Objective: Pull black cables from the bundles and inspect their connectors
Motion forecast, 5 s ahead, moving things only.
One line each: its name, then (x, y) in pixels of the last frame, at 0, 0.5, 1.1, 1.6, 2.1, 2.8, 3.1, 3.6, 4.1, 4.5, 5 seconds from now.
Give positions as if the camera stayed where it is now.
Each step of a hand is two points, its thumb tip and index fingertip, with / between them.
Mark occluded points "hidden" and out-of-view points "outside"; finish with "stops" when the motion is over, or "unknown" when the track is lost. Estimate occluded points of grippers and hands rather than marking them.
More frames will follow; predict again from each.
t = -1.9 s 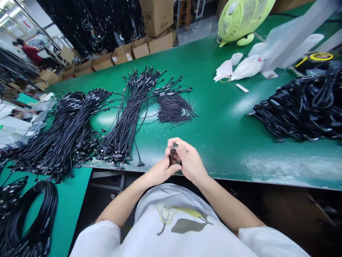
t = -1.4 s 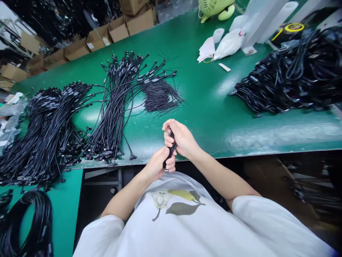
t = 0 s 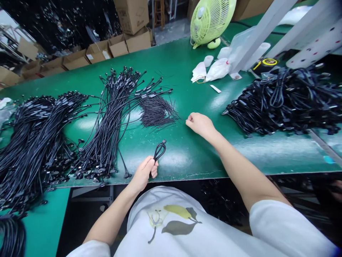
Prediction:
black cable with connectors: (158, 153) (162, 158) (153, 176) (153, 173) (146, 164) (156, 179) (152, 168) (160, 166) (177, 165) (171, 163) (182, 144)
thin black twist tie: (182, 119) (165, 162) hidden hidden hidden hidden hidden hidden hidden hidden hidden
left hand: (156, 159)/(156, 165) (161, 159)/(165, 159) (162, 171)/(158, 172) (163, 161)/(161, 165) (153, 157)/(157, 153) (160, 175)/(166, 183) (158, 162)/(167, 172) (162, 163)/(169, 160) (162, 167)/(169, 159) (166, 163)/(166, 151) (160, 156)/(161, 145)
right hand: (189, 121)/(189, 123) (167, 164)/(165, 166) (162, 172)/(162, 175) (160, 169)/(164, 175) (155, 157)/(160, 161) (160, 164)/(166, 171) (161, 163)/(165, 168) (166, 163)/(167, 165) (179, 155)/(175, 160) (173, 166)/(173, 162) (185, 150)/(185, 145)

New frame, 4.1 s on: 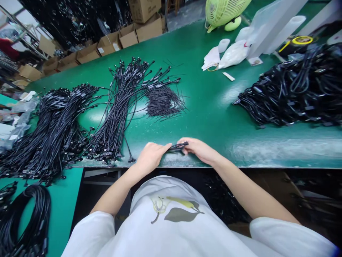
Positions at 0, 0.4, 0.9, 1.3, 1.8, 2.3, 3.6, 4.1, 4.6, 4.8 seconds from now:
black cable with connectors: (176, 148) (169, 147) (185, 131) (179, 140) (172, 138) (169, 136) (171, 145) (201, 133) (233, 119) (233, 119)
left hand: (164, 152)/(172, 146) (167, 148)/(169, 138) (162, 140)/(164, 131) (163, 140)/(168, 132) (162, 135)/(161, 131) (166, 127)/(163, 124) (169, 133)/(174, 127) (123, 141)/(127, 134) (102, 123)/(104, 119) (93, 130)/(93, 131)
right hand: (181, 141)/(178, 147) (175, 153)/(175, 149) (189, 138)/(189, 133) (180, 146)/(178, 142) (176, 143)/(176, 135) (169, 144)/(171, 134) (169, 145)/(167, 143) unknown

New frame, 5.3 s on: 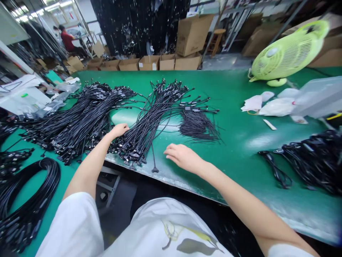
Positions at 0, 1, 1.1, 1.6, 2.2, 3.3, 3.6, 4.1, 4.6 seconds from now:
black cable with connectors: hidden hidden (178, 163) (190, 128) (208, 163) (213, 180) (210, 176) (210, 173) (195, 159)
right hand: (168, 155)/(166, 155) (215, 144)/(216, 145) (203, 173)/(207, 173) (235, 167)/(225, 162) (214, 159)/(210, 154) (219, 149)/(205, 155) (214, 147)/(206, 155) (229, 138)/(210, 155) (201, 166)/(197, 144)

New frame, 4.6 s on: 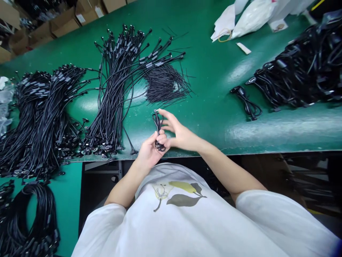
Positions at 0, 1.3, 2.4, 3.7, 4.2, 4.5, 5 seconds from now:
black cable with connectors: (159, 131) (171, 141) (167, 133) hidden hidden hidden (159, 128)
left hand: (160, 132)/(163, 133) (167, 146)/(172, 155) (168, 137)/(171, 131) (162, 131)/(167, 122) (161, 137)/(169, 138) (166, 134)/(166, 137) (156, 133)/(168, 141)
right hand: (161, 140)/(157, 114) (179, 122)/(174, 132) (181, 128)/(180, 125) unknown

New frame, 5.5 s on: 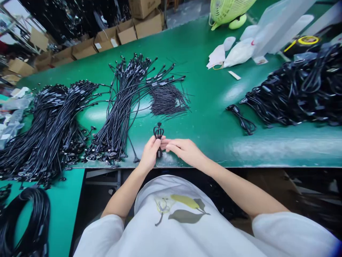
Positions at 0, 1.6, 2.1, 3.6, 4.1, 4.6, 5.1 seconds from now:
black cable with connectors: hidden hidden hidden (156, 147) (139, 134) (164, 144) (171, 142)
left hand: (161, 139)/(167, 136) (109, 124)/(106, 126) (118, 127)/(117, 127) (160, 158)/(168, 159) (132, 134)/(140, 133) (155, 143)/(159, 148) (160, 141)/(172, 152)
right hand: (167, 144)/(167, 151) (211, 119)/(204, 105) (180, 130)/(181, 127) (171, 144)/(175, 143) (190, 152)/(190, 153) (170, 135)/(170, 138) (179, 126)/(181, 140)

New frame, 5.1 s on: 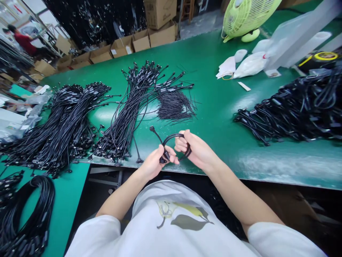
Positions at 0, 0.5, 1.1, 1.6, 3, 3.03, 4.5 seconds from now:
black cable with connectors: (174, 145) (176, 156) (181, 162) (158, 137) (182, 153) (181, 153) (177, 159)
left hand: (164, 142)/(175, 154) (175, 157)/(174, 166) (182, 159)/(191, 168) (160, 134)/(164, 138) (183, 151)/(189, 161) (182, 151)/(188, 160) (178, 160)/(185, 160)
right hand: (183, 130)/(184, 143) (174, 148)/(180, 150) (177, 131)/(175, 134) (167, 149)/(167, 136) (184, 122)/(178, 123) (183, 125)/(176, 125) (175, 138)/(183, 148)

